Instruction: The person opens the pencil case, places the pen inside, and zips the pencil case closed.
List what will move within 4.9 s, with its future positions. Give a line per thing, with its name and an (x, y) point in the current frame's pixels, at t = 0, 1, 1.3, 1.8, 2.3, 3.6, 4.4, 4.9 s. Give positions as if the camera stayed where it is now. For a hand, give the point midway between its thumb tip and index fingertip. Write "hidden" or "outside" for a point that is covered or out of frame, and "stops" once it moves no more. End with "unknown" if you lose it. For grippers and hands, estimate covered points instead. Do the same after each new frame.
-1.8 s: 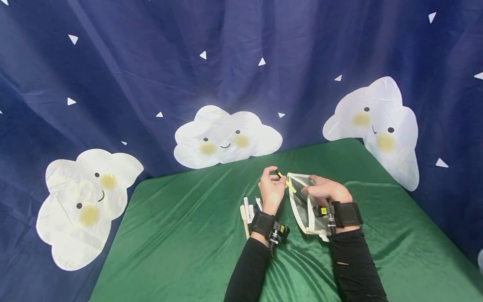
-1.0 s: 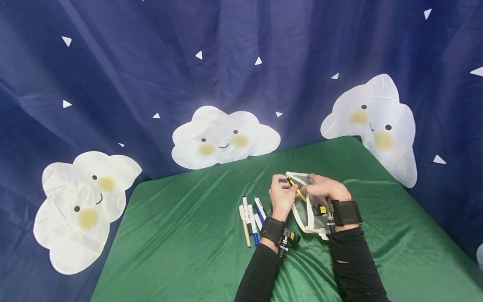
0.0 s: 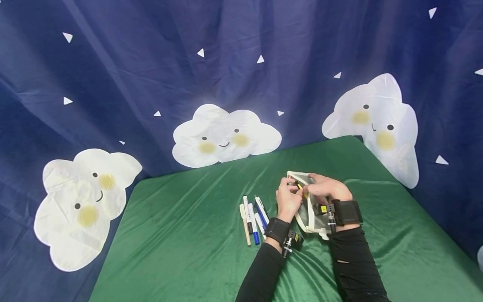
left hand: (300, 187) (306, 192) (308, 191) (307, 191) (311, 192) stops

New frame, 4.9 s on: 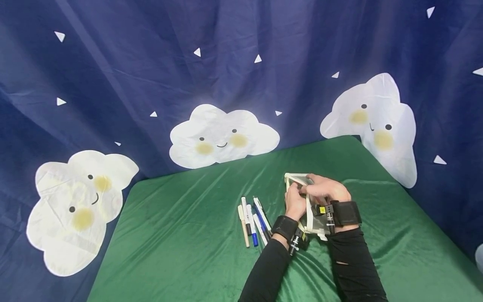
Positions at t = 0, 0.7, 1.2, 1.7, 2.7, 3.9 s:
left hand: (310, 191) (309, 193) (311, 193) (312, 198) (295, 197) (262, 199)

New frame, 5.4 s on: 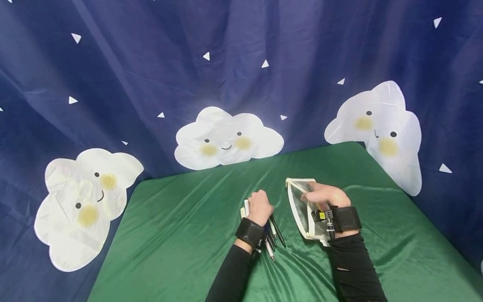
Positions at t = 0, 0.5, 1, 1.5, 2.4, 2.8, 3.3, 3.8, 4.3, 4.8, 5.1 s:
black pen: (276, 227) (274, 228) (274, 225) (274, 218) (272, 201) (279, 191) (285, 189) (293, 188) (300, 191) (302, 192) hidden
left hand: (269, 206) (269, 207) (269, 200) (269, 196) (272, 182) (271, 174) (272, 176) (281, 180) (291, 184) (296, 187) (299, 190)

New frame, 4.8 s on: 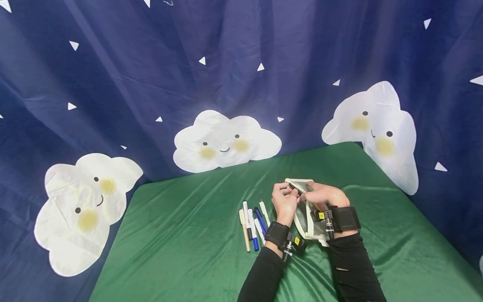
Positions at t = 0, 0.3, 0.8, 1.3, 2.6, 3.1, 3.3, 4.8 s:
left hand: (294, 188) (297, 191) (304, 194) (312, 195) (313, 200) (311, 201) (310, 200) (284, 198)

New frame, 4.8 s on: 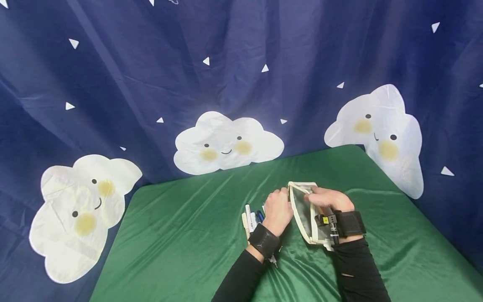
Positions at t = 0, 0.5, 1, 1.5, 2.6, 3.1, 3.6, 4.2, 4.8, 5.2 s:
white pen: (272, 223) (272, 223) (272, 223) (272, 223) (270, 211) (264, 204) (269, 196) (272, 189) (281, 192) (287, 195)
left hand: (288, 201) (275, 198) (269, 206) (266, 207) (265, 201) (266, 190) (266, 184) (262, 174) (270, 178) (275, 181)

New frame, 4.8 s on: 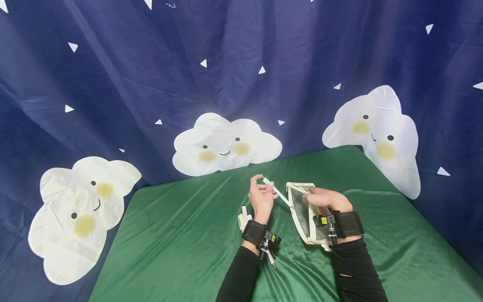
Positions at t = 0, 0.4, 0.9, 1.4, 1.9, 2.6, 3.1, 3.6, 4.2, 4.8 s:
white pen: (278, 193) (284, 195) (293, 200) (300, 201) (302, 199) hidden hidden hidden hidden hidden
left hand: (268, 179) (273, 182) (283, 186) (291, 190) (299, 194) (302, 197) (305, 199) (310, 195) (309, 203) (307, 204)

